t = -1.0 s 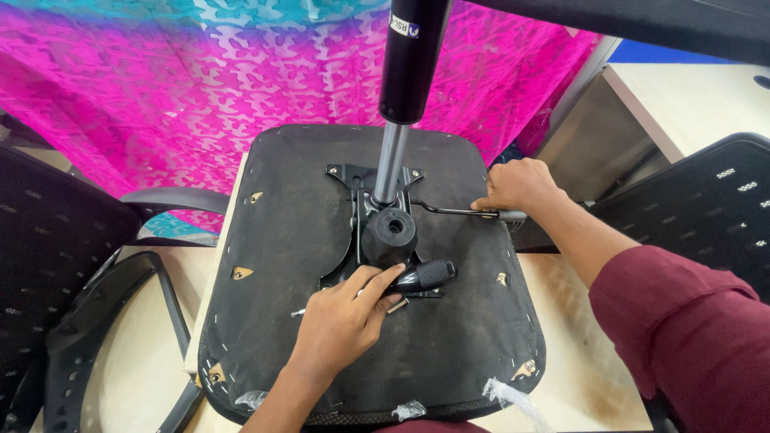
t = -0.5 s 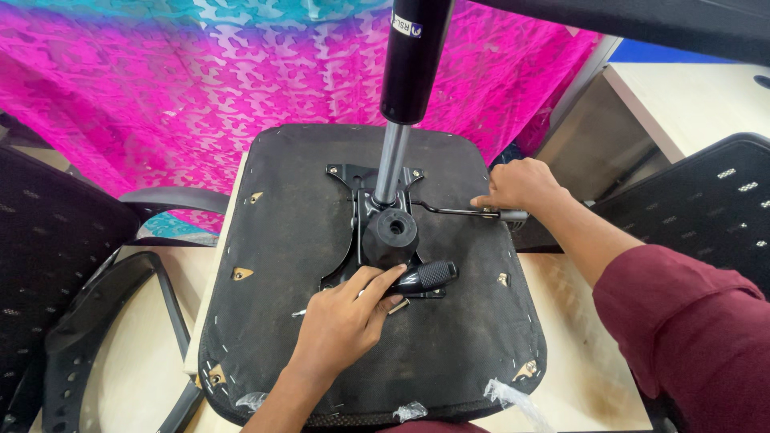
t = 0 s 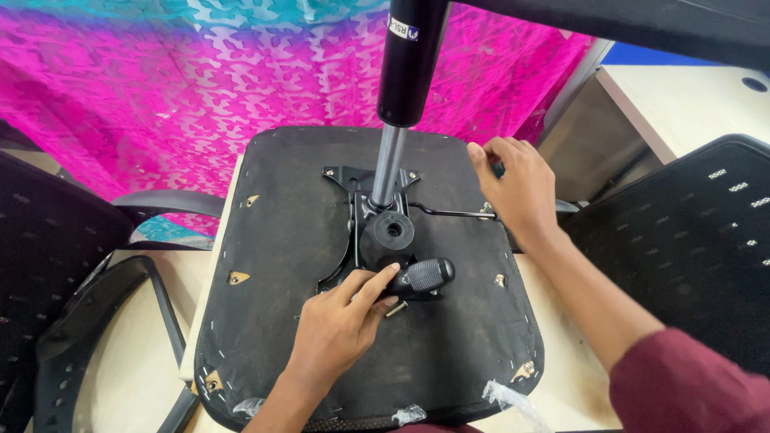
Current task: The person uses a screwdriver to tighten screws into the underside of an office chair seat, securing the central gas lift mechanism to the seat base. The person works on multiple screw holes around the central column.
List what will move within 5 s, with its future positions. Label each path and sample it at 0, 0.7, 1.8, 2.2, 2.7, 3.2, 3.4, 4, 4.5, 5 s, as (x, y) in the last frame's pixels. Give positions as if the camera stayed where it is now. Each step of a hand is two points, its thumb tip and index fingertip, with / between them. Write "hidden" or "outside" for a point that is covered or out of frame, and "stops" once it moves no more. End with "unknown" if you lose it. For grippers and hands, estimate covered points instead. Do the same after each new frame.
black-handled screwdriver: (401, 283) (483, 225) (527, 153) (523, 153) stops
left hand: (396, 301)/(395, 265) (397, 294)/(375, 255) (391, 290)/(383, 268) (391, 288)/(383, 268) (383, 278)/(357, 246) (402, 219)/(400, 217) (397, 222)/(399, 223) (394, 223)/(400, 222) (397, 226)/(405, 220) (401, 222)/(410, 222)
right hand: (475, 150)/(489, 162) (516, 212)/(559, 176) (549, 115)/(563, 88) (542, 105)/(547, 82) (536, 105)/(539, 80) (532, 102)/(542, 79) (538, 98)/(540, 79) (543, 101)/(541, 82) (538, 100)/(545, 75) (535, 102)/(540, 86)

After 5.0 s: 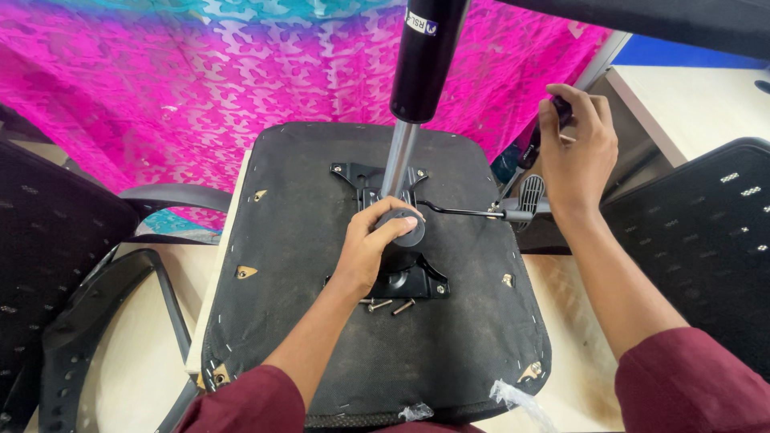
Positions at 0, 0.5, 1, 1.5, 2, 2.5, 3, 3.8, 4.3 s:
left hand: (408, 222)/(416, 223) (402, 210)/(419, 228) (398, 205)/(416, 224) stops

